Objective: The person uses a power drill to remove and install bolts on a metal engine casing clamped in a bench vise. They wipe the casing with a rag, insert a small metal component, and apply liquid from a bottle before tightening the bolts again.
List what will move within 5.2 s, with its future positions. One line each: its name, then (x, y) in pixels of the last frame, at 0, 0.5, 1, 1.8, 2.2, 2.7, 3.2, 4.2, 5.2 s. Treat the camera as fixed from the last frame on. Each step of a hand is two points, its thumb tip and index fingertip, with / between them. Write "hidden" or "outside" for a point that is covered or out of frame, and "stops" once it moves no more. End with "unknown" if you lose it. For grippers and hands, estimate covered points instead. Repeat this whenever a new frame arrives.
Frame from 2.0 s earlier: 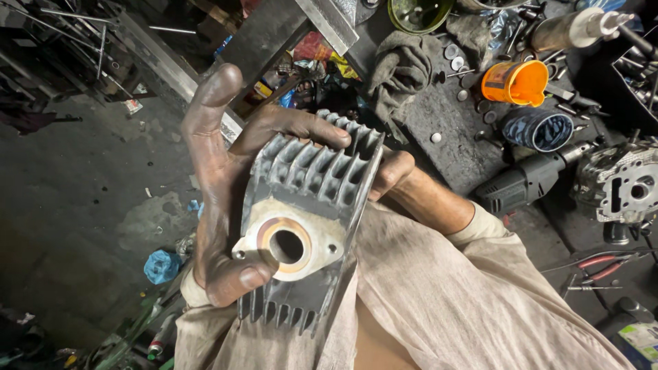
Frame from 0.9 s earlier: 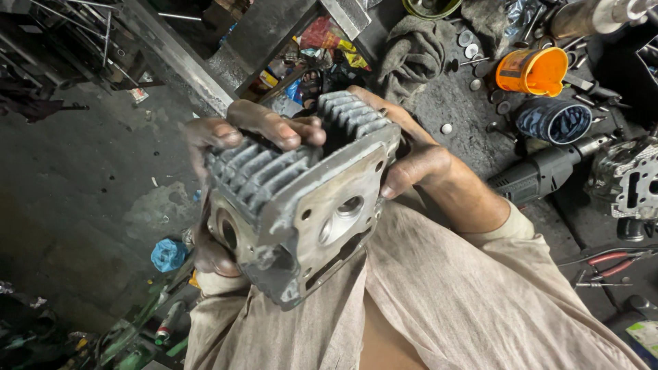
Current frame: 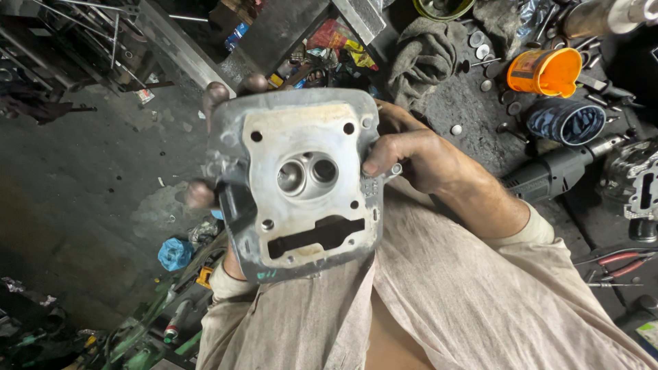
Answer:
finned metal cylinder head: (300, 185) (345, 146) (360, 121) (317, 65) (294, 62) (275, 49) (274, 41) stops
steel vise handle: hidden hidden hidden (194, 51) (202, 54) (199, 49) (164, 85) hidden (245, 150)
sliding steel vise jaw: (183, 53) (183, 53) (183, 53) (183, 53) (229, 78) (233, 74) (168, 97) (230, 85) (215, 82)
left hand: (199, 190)/(226, 101) (220, 99)/(194, 59) (151, 104)/(147, 84) (205, 111)/(196, 107) (229, 76)/(250, 63) (200, 65)/(226, 40) (145, 75)/(182, 97) (268, 86)/(272, 78) (292, 196)/(302, 162)
right hand: (380, 162)/(346, 114) (417, 155)/(379, 119) (421, 145)/(396, 117) (380, 97)/(378, 93) (362, 83)/(359, 66) (345, 65)/(348, 50) (337, 56)/(336, 46) (325, 68)/(353, 43) (301, 59)/(326, 34)

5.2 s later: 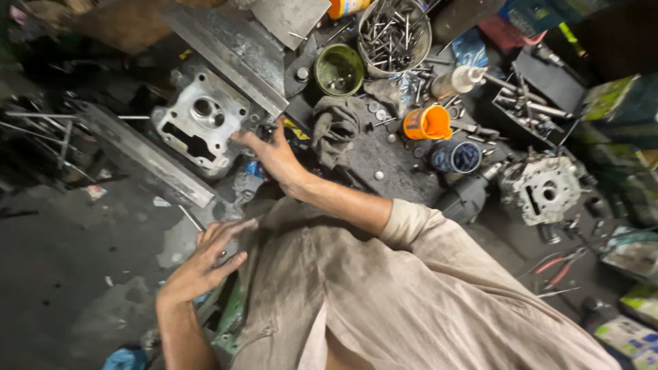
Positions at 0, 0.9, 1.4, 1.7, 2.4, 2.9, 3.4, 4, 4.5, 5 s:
steel engine valve: (381, 123) (381, 130) (381, 133) (348, 153) (272, 153) (288, 156) (304, 157) (290, 157) (301, 158) (312, 159)
grey cloth rag: (339, 128) (339, 128) (339, 128) (339, 128) (395, 123) (359, 142) (332, 143) (335, 136) (340, 137) (388, 142)
left hand: (245, 260)/(251, 225) (291, 192)/(291, 182) (329, 173)/(335, 160) (339, 169)/(340, 166) (262, 151)/(256, 140) (291, 158)/(278, 151) (315, 189)/(317, 190) (294, 181)/(286, 188) (311, 201)/(316, 198) (311, 186)/(300, 186)
right hand: (239, 137)/(260, 116) (386, 140)/(383, 112) (373, 136)/(390, 116) (354, 154)/(374, 142) (448, 102)/(440, 101) (339, 151)/(339, 142) (315, 199)/(314, 190) (343, 159)/(348, 150) (323, 186)/(322, 173) (386, 146)/(388, 130)

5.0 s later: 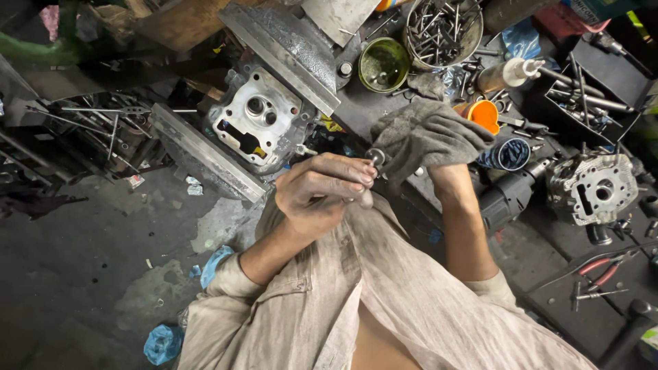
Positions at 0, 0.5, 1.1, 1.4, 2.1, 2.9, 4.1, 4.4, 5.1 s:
steel engine valve: (372, 161) (367, 156) (370, 147) (361, 149) (301, 159) (320, 176) (368, 187) (351, 179) (354, 174)
grey cloth rag: (427, 136) (413, 108) (417, 105) stops
left hand: (364, 186)/(354, 186) (364, 175)/(343, 172) (372, 171)/(362, 172) (355, 160)/(352, 158) (315, 166)/(293, 154) (330, 182)/(318, 170) (369, 186)/(370, 186) (356, 179)/(354, 181) (355, 168)/(346, 173)
right hand: (424, 140)/(426, 123) (415, 125)/(415, 126) (384, 147)/(380, 144) (375, 149)/(368, 143) (470, 174)/(486, 160) (462, 171)/(476, 164) (443, 168)/(377, 136) (404, 188)/(371, 143) (383, 196)/(379, 118)

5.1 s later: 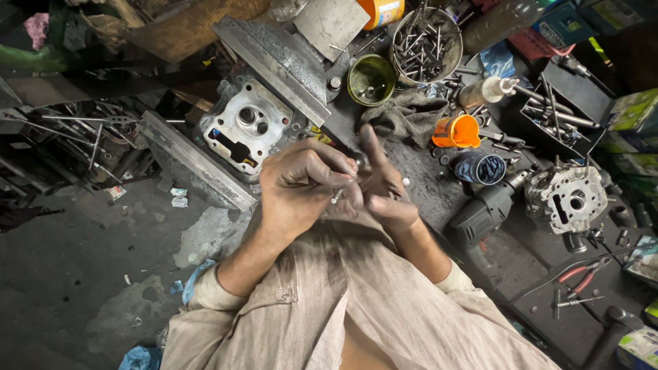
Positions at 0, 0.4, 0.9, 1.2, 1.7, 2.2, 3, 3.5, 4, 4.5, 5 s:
steel engine valve: (344, 183) (337, 172) (333, 156) (344, 163) (336, 156) (337, 161) (344, 169) (336, 163) (309, 160) (265, 112) (264, 116)
left hand: (346, 177)/(336, 181) (344, 167)/(328, 172) (338, 154)/(316, 163) (356, 165)/(327, 166) (348, 159)/(323, 158) (350, 163)/(322, 164) (353, 173)/(330, 174) (340, 173)/(340, 176) (306, 196)/(318, 198) (236, 166)/(231, 173) (233, 161)/(225, 169)
right hand: (372, 205)/(368, 130) (350, 203)/(362, 138) (357, 178)/(360, 129) (351, 196)/(375, 121) (360, 178)/(356, 137) (394, 197)/(373, 143) (374, 216)/(365, 130) (349, 170)/(357, 152) (314, 164)/(322, 136) (277, 112)/(266, 97) (286, 128)/(261, 122)

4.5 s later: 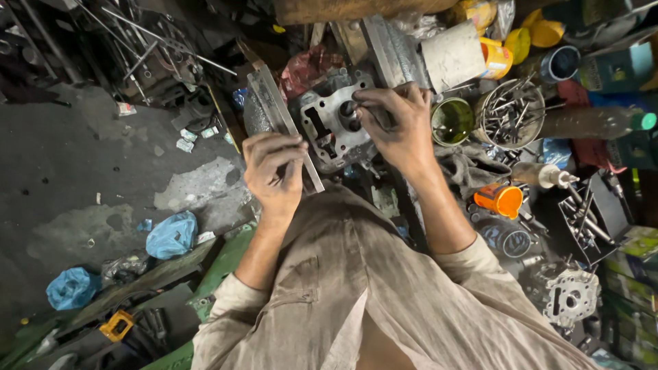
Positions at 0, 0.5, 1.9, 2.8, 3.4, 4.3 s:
small dark tube piece: hidden hidden hidden hidden (542, 148) (390, 188)
left hand: (306, 147)/(302, 152) (303, 141)/(296, 146) (320, 197)/(317, 203) (366, 222)/(364, 227) (371, 206)/(375, 203) (392, 188)/(397, 174)
right hand: (361, 113)/(360, 96) (361, 131)/(345, 116) (437, 176)/(454, 168) (513, 130)/(513, 126) (533, 154)/(534, 150) (385, 193)/(381, 181)

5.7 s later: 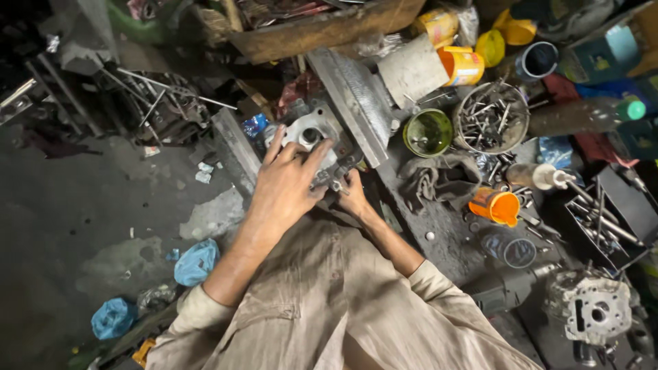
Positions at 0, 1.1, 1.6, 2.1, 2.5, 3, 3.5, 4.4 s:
left hand: (324, 194)/(329, 140) (320, 165)/(301, 89) (295, 181)/(272, 112) (288, 184)/(271, 114) (294, 187)/(271, 120) (307, 181)/(288, 116) (311, 154)/(283, 118) (377, 214)/(376, 195)
right hand: (326, 173)/(326, 163) (330, 186)/(327, 187) (317, 207)/(312, 189) (310, 209)/(296, 190) (313, 208)/(301, 187) (336, 215)/(336, 213) (333, 214)/(337, 193) (606, 111)/outside

